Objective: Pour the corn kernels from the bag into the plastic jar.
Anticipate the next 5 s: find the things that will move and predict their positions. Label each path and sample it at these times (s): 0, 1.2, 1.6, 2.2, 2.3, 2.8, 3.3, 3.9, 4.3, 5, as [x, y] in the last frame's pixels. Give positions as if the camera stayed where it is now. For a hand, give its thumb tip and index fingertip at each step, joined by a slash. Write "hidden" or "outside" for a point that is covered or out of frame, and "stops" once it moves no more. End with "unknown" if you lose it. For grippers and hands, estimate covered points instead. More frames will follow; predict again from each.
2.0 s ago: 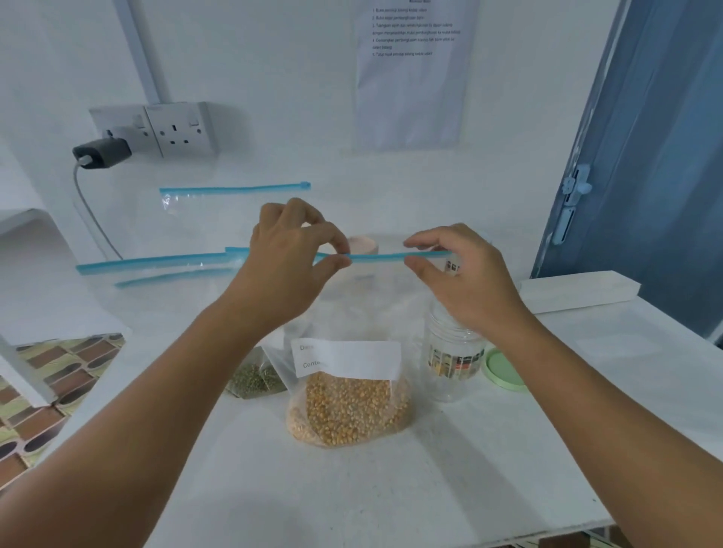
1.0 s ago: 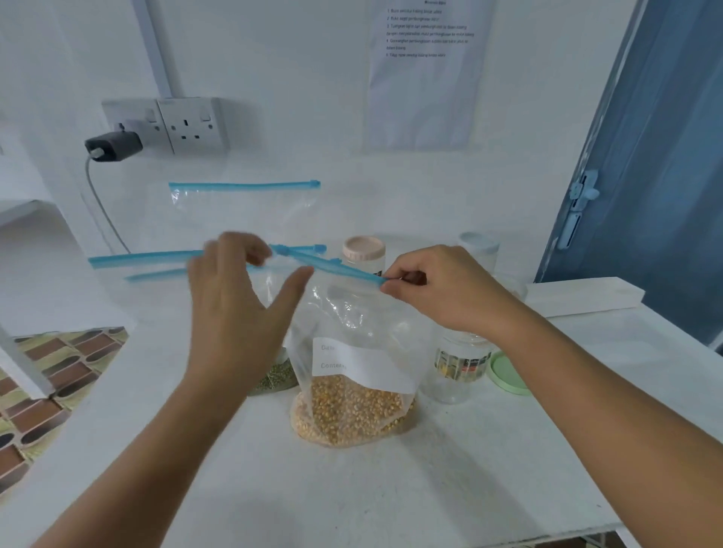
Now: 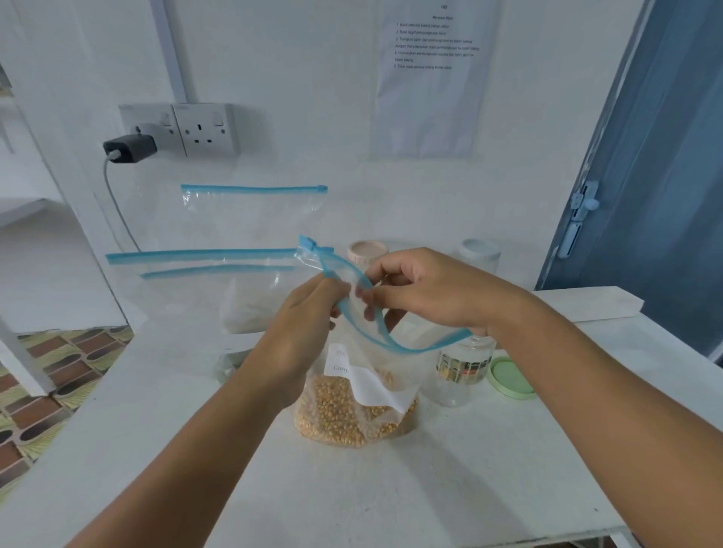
clear zip bag of corn kernels: [364, 362] [405, 379] [397, 383] [419, 380] [420, 378] [412, 366] [412, 368] [416, 377] stops
left hand: [343, 281]/[364, 300] [396, 321]/[423, 321] [304, 397]/[324, 382] [334, 381]/[343, 369] [330, 378]/[336, 365] [317, 345]/[324, 328] [302, 339]/[310, 323] [301, 330]/[294, 326] [312, 343]/[304, 352] [290, 315]/[287, 315]
right hand: [360, 295]/[362, 300] [379, 260]/[366, 262] [426, 286]/[398, 284] [450, 284]/[440, 269] [463, 280]/[458, 265] [491, 296]/[486, 282] [504, 294]/[499, 280] [498, 300]/[494, 285] [495, 300]/[489, 286] [507, 303]/[501, 288]

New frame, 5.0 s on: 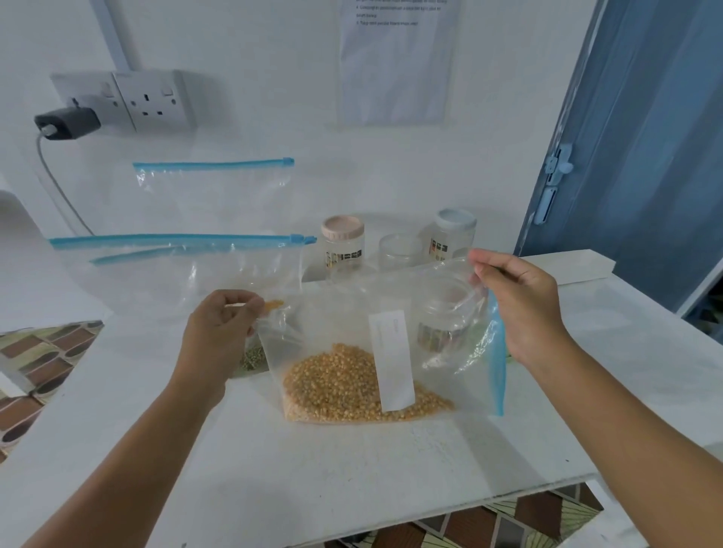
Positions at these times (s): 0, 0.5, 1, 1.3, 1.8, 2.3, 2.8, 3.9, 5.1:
clear zip bag of corn kernels: [387, 347] [388, 347] [388, 347] [387, 345] [387, 346] [385, 346] [335, 359] [330, 367] [303, 275]
left hand: [258, 296]/[256, 295] [265, 291]/[249, 293] [262, 291]/[246, 296] [262, 292]/[245, 288] [271, 308]/[265, 296] [285, 333]/[290, 321] [222, 336]/[224, 320] [227, 378]/[236, 350] [141, 254]/[145, 236]
right hand: [479, 270]/[473, 254] [480, 270]/[474, 255] [482, 273]/[478, 257] [484, 267]/[479, 254] [485, 272]/[480, 255] [477, 271]/[471, 257] [443, 276]/[432, 265] [414, 328]/[399, 308] [420, 202]/[411, 180]

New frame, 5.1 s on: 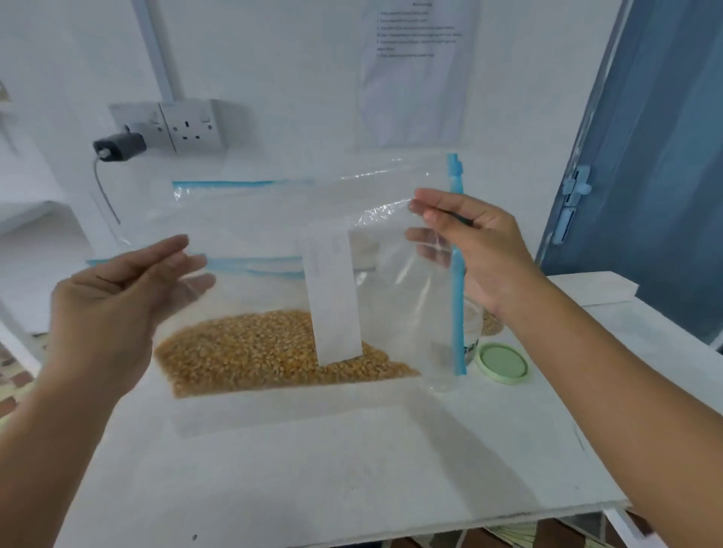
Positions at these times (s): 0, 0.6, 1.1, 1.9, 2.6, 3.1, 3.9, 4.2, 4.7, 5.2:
clear zip bag of corn kernels: [316, 285] [338, 206] [347, 202] [356, 196] [358, 192] stops
left hand: [175, 262]/[178, 247] [215, 146]/[212, 135] [252, 132]/[247, 122] [268, 111]/[265, 102] [276, 105]/[276, 92] [282, 101]/[280, 89] [292, 90]/[290, 80] [293, 92]/[294, 81] [291, 93]/[289, 83] [285, 95]/[279, 85]
right hand: [427, 220]/[419, 199] [439, 152]/[434, 131] [447, 162]/[445, 144] [456, 165]/[456, 147] [460, 170]/[460, 152] [462, 172]/[463, 155] [469, 176]/[468, 159] [470, 177]/[468, 160] [470, 175]/[468, 158] [467, 171]/[466, 154]

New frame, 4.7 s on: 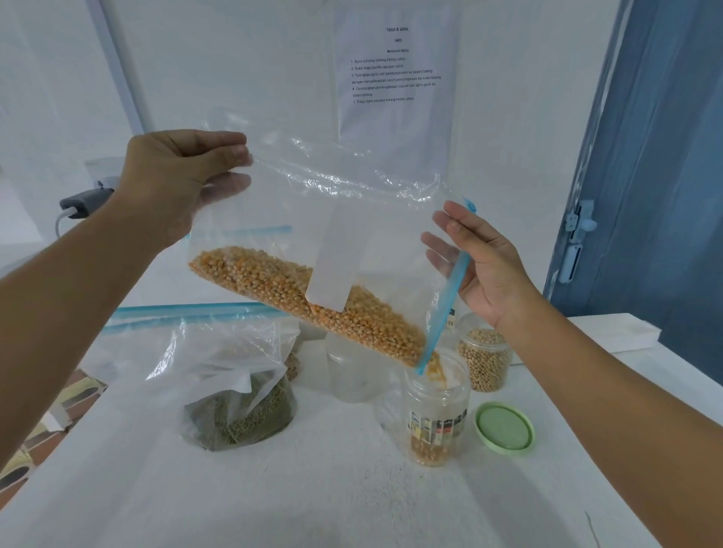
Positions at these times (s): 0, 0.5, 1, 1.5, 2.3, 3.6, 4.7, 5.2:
left hand: [241, 155]/[239, 144] [236, 157]/[233, 146] [241, 162]/[240, 150] [239, 162]/[235, 146] [244, 175]/[242, 150] [243, 167]/[239, 142] [247, 163]/[243, 136] [249, 162]/[246, 137]

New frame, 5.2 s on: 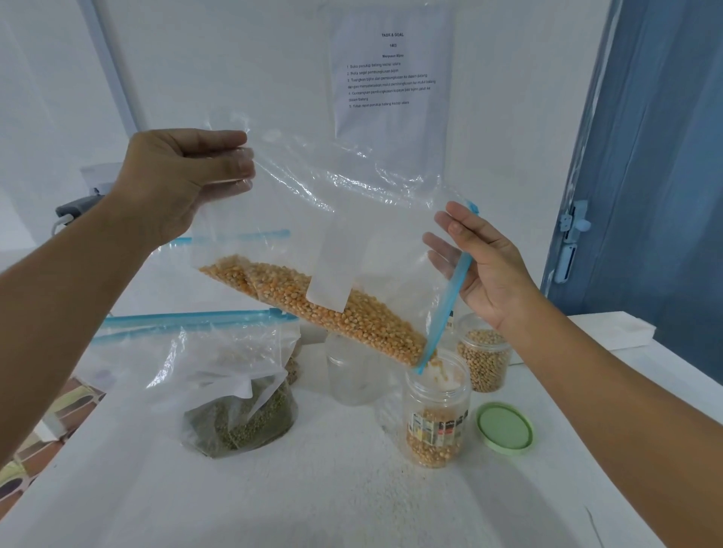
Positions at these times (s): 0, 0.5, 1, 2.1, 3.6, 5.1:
left hand: [248, 167]/[244, 142] [248, 164]/[244, 139] [248, 159]/[244, 135] [252, 161]/[247, 135] [254, 153]/[250, 132] [258, 154]/[255, 132]

